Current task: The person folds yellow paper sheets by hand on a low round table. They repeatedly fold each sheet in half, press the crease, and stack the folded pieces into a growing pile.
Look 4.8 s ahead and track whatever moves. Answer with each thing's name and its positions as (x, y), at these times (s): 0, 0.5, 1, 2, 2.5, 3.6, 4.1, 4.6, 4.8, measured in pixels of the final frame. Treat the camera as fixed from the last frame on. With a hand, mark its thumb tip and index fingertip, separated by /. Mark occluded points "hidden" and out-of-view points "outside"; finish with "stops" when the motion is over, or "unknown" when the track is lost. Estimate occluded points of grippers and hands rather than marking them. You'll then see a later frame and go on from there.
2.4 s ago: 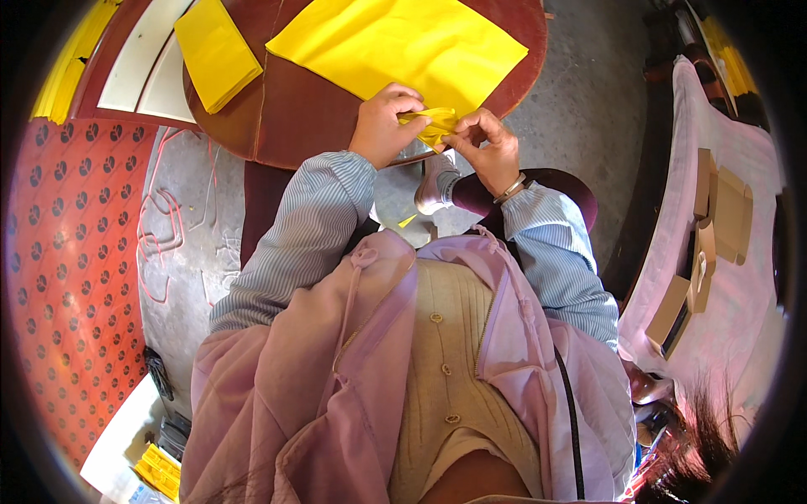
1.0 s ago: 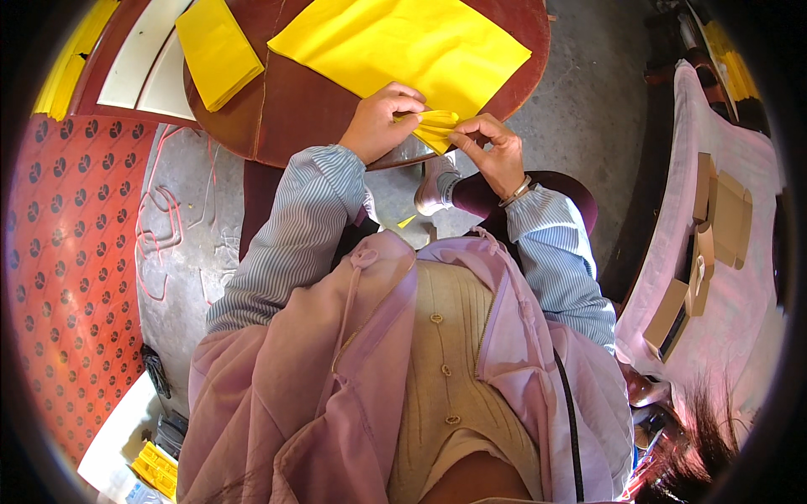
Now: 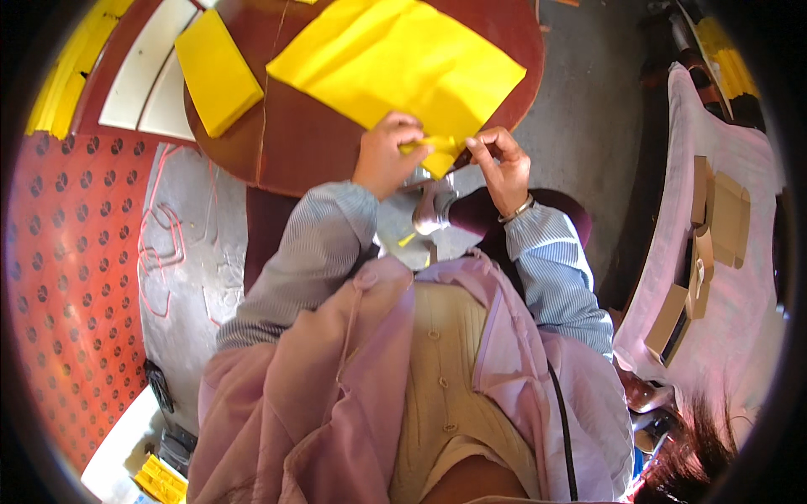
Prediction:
right hand: (466, 141)/(473, 141) outside outside (451, 166)/(446, 154) (452, 163)/(451, 154) stops

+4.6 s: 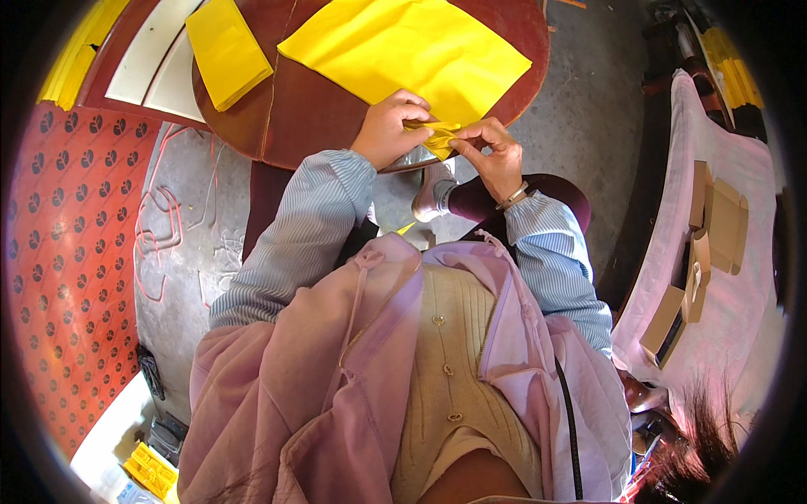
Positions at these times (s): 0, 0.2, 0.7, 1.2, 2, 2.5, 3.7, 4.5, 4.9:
left hand: (427, 131)/(426, 120) (429, 127)/(425, 116) (426, 126)/(426, 116) (429, 127)/(425, 116) (425, 132)/(427, 120) (477, 148)/(478, 135) (326, 76)/(315, 34) (328, 65)/(314, 34) (327, 68)/(311, 30)
right hand: (452, 143)/(458, 136) (454, 145)/(458, 136) (454, 145)/(458, 137) (452, 144)/(456, 136) (453, 142)/(457, 131) (482, 144)/(479, 122) (497, 119)/(501, 112) (495, 116)/(507, 111) (492, 115)/(510, 113)

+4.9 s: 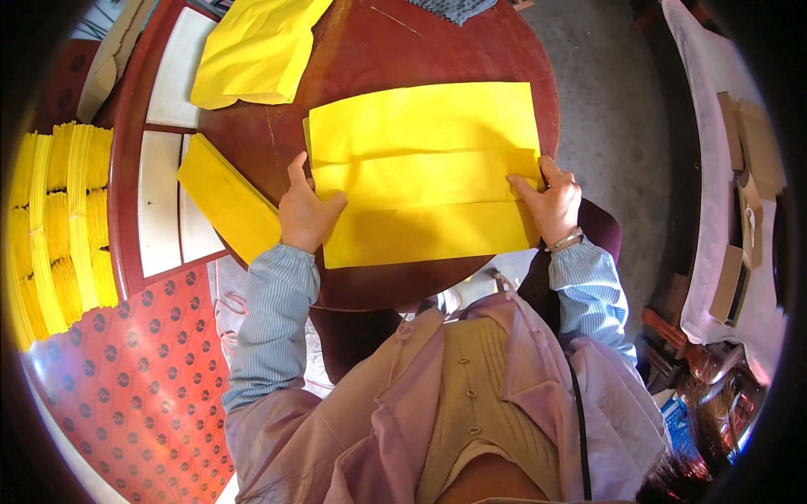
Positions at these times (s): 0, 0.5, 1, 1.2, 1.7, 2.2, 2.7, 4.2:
bunch of yellow paper sheets: (425, 154) (425, 151) (423, 149) (424, 149) (424, 146) (424, 139) (424, 141) (415, 138)
left hand: (338, 191)/(301, 153) (333, 189)/(299, 154) (331, 189)/(299, 157) (336, 189)/(310, 153) (400, 180)/(367, 144) (412, 170)/(370, 135) (388, 182)/(345, 150) (387, 192)/(393, 182)
right hand: (516, 176)/(533, 164) (514, 169)/(530, 167) (513, 163)/(523, 158) (512, 162)/(521, 154) (511, 155)/(524, 150) (425, 184)/(423, 145) (488, 173)/(493, 136) unknown

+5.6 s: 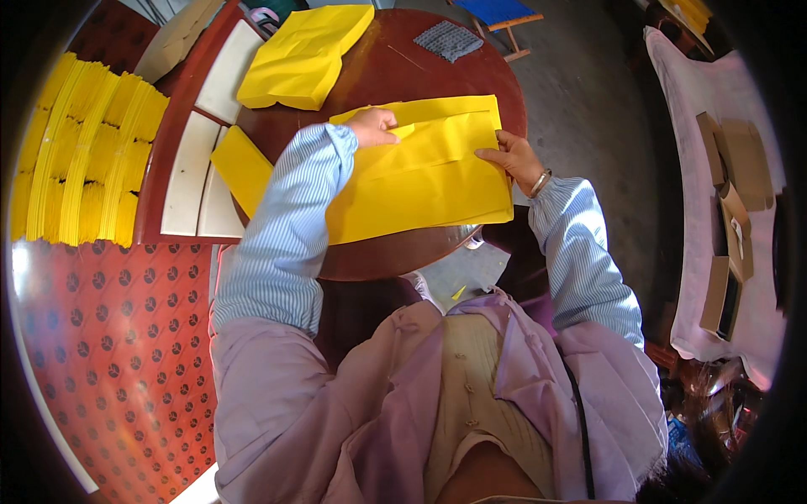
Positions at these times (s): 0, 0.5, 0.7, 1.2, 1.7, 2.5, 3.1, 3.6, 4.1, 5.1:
bunch of yellow paper sheets: (414, 161) (413, 172) (416, 180) (417, 182) (419, 172) (418, 180) (419, 192) (412, 174) (414, 175) (416, 192)
left hand: (397, 141)/(392, 129) (425, 162)/(414, 130) (409, 174)/(396, 141) (383, 183)/(384, 154) (382, 183)/(382, 156) (384, 193)/(384, 162) (366, 210)/(378, 194) (350, 226)/(344, 202) (349, 220)/(326, 193) (352, 224)/(342, 192)
right hand: (475, 149)/(477, 140) (432, 153)/(429, 125) (435, 161)/(437, 130) (478, 146)/(468, 126) (477, 126)/(482, 117) (498, 186)/(485, 162) (496, 198)/(478, 179) (505, 167)/(498, 158) (504, 168)/(500, 159) (503, 194)/(491, 179)

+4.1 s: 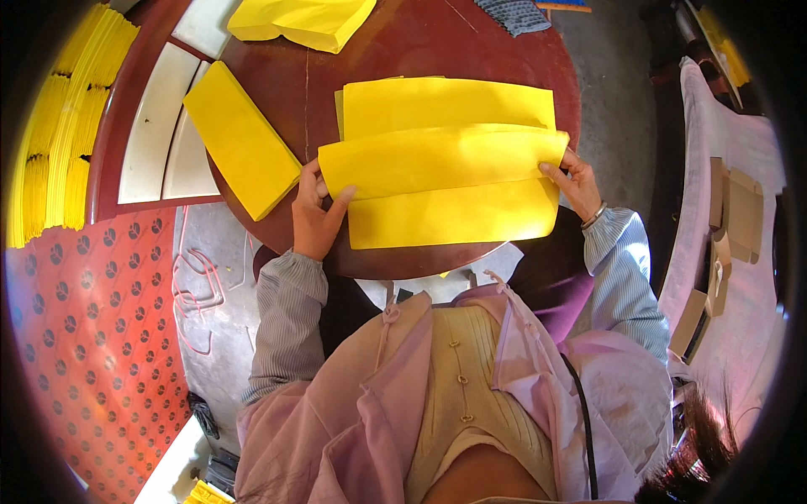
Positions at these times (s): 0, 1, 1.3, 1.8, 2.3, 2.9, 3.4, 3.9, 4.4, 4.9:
bunch of yellow paper sheets: (444, 156) (447, 179) (446, 181) (443, 166) (441, 165) (442, 165) (441, 163) (442, 163) (447, 152) (445, 146)
left hand: (357, 197)/(331, 160) (363, 205)/(357, 166) (352, 205)/(374, 191) (355, 198)/(347, 178) (359, 191)/(316, 158) (359, 194)/(314, 159) (356, 193)/(314, 155) (351, 194)/(331, 151) (413, 169)/(387, 127) (425, 159)/(395, 121)
right hand: (541, 168)/(537, 157) (536, 198)/(529, 181) (534, 200)/(522, 182) (545, 172)/(541, 159) (545, 167)/(555, 151) (547, 167)/(563, 147) (543, 169)/(562, 152) (541, 168)/(554, 153) (531, 164)/(544, 150) (449, 162)/(445, 130)

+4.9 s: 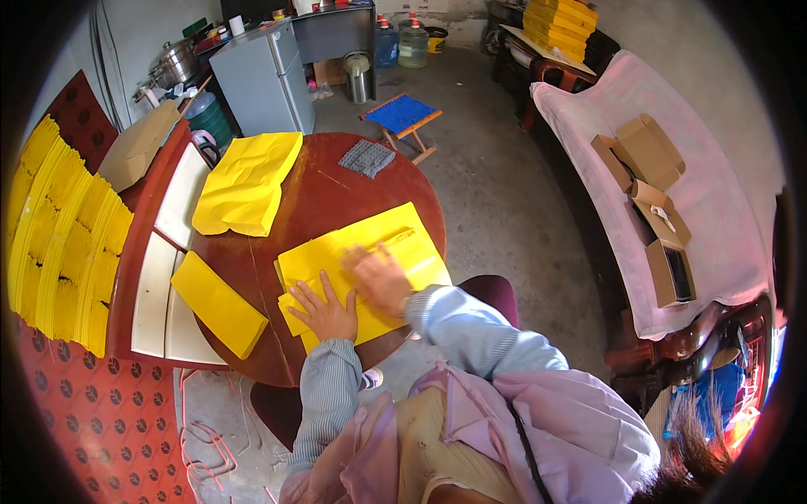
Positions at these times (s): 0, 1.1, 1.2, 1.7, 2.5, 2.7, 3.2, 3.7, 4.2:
left hand: (350, 293)/(320, 273) (345, 290)/(320, 266) (343, 291)/(318, 268) (339, 296)/(327, 270) (337, 309)/(333, 312) (341, 303)/(333, 308) (332, 305)/(325, 302) (334, 304)/(327, 303) (324, 316)/(318, 312)

